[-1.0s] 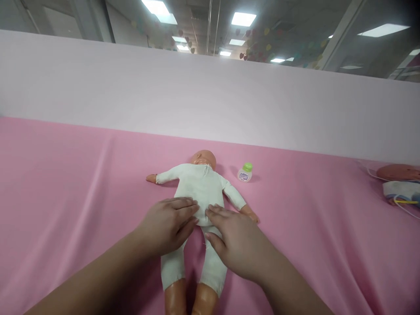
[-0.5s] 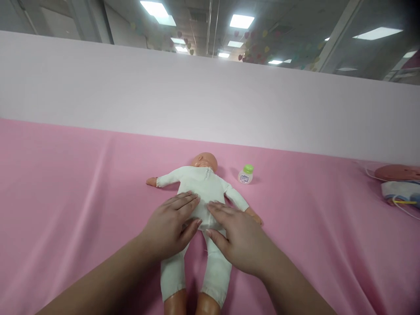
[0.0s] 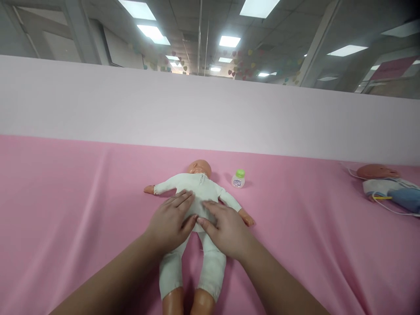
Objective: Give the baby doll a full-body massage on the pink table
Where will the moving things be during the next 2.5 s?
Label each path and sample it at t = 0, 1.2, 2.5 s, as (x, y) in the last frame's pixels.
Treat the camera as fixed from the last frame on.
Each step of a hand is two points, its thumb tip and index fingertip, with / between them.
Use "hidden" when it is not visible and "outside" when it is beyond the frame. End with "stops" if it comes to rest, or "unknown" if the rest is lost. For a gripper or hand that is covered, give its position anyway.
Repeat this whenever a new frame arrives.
left hand: (194, 216)/(194, 195) (194, 202)/(194, 192) (192, 197)/(199, 188)
right hand: (199, 218)/(201, 201) (201, 210)/(206, 194) (203, 205)/(205, 188)

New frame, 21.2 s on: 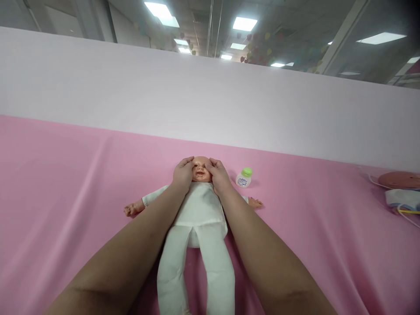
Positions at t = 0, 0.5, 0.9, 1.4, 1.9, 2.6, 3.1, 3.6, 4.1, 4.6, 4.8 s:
left hand: (196, 164)/(195, 158) (199, 164)/(196, 160) (194, 164)/(195, 159) (199, 164)/(195, 159) (192, 165)/(193, 159) (200, 171)/(194, 156) (199, 170)/(192, 157) (193, 163)/(192, 158) (202, 170)/(193, 157) (196, 165)/(190, 157) (193, 161)/(191, 157)
right hand: (206, 164)/(210, 159) (203, 163)/(209, 161) (209, 164)/(210, 160) (202, 165)/(209, 160) (208, 163)/(209, 159) (198, 173)/(209, 156) (199, 172)/(208, 156) (208, 167)/(207, 158) (199, 171)/(204, 160) (207, 169)/(205, 161) (210, 165)/(206, 162)

